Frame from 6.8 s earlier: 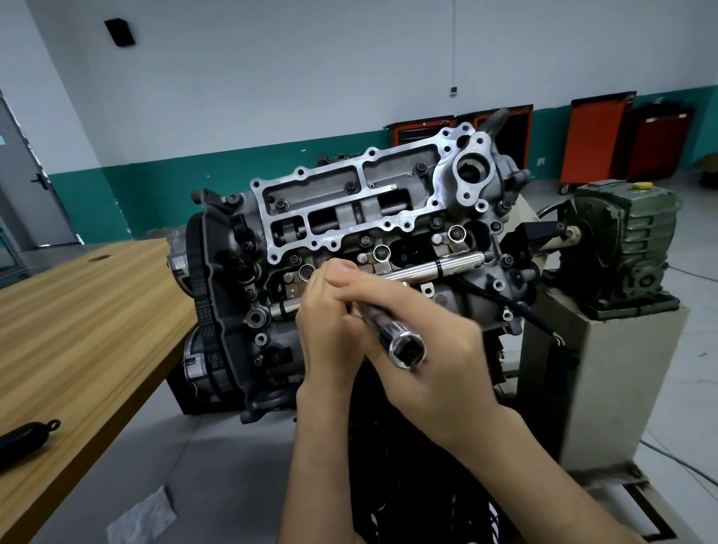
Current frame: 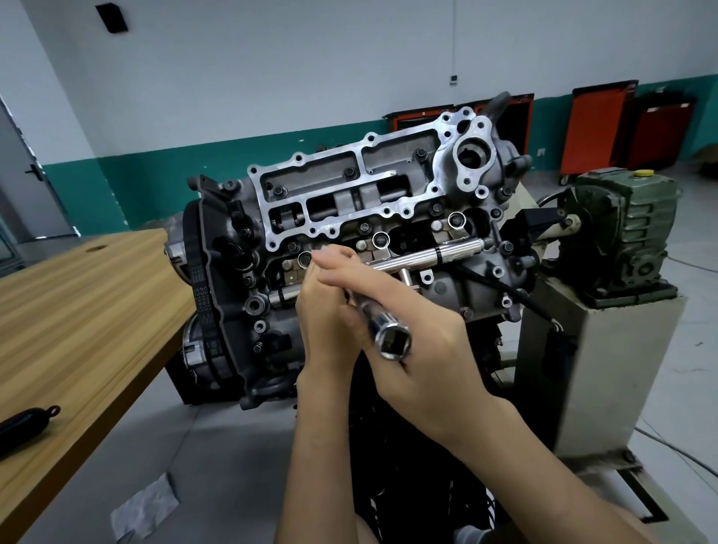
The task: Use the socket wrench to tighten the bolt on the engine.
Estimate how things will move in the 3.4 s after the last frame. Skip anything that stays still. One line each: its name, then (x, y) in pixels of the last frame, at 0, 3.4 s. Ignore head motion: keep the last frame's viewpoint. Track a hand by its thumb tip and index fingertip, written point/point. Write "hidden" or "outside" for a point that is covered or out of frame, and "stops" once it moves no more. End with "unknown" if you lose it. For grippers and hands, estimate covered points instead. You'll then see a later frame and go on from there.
right hand: (355, 310)/(332, 277) (356, 300)/(352, 271)

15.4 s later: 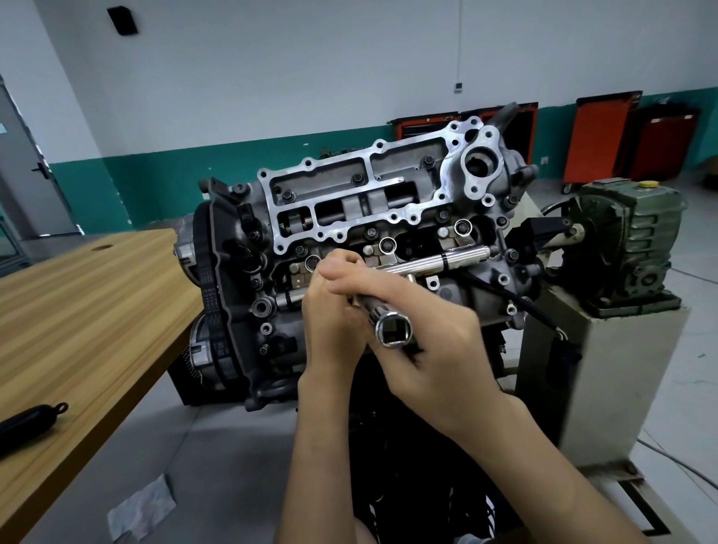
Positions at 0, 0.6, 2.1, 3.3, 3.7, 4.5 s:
chrome socket wrench extension: (381, 315) (386, 322) (380, 326) (379, 330) (384, 320) (371, 331)
left hand: (346, 271)/(358, 267) (360, 266)/(372, 264) (358, 263)/(365, 261) (357, 277)/(364, 289) (332, 257)/(364, 272) (330, 267)/(349, 266)
right hand: (361, 310)/(340, 282) (365, 307)/(361, 280) (362, 306)/(358, 279) (360, 317)/(347, 285) (362, 309)/(347, 280) (364, 314)/(336, 290)

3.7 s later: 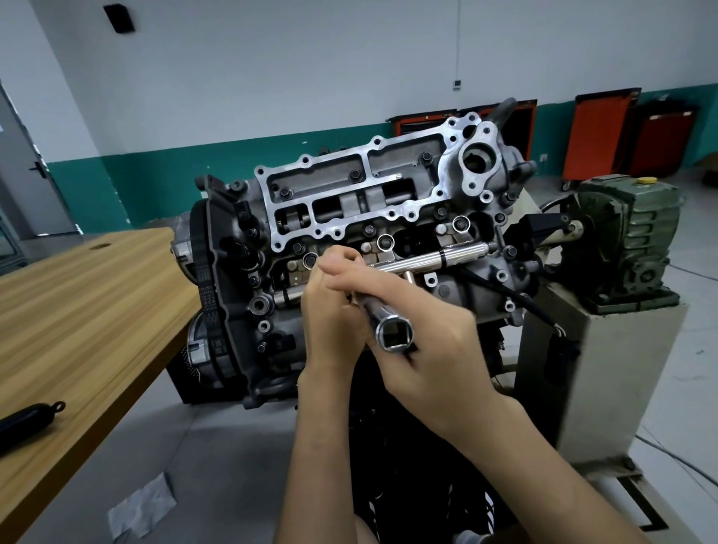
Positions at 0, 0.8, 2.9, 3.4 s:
chrome socket wrench extension: (381, 317) (369, 328) (393, 312) (390, 316)
left hand: (330, 254)/(362, 269) (328, 265)/(347, 263) (358, 265)/(374, 251) (364, 258)/(372, 256)
right hand: (359, 306)/(344, 277) (362, 311)/(333, 287) (358, 300)/(363, 277) (359, 305)/(346, 279)

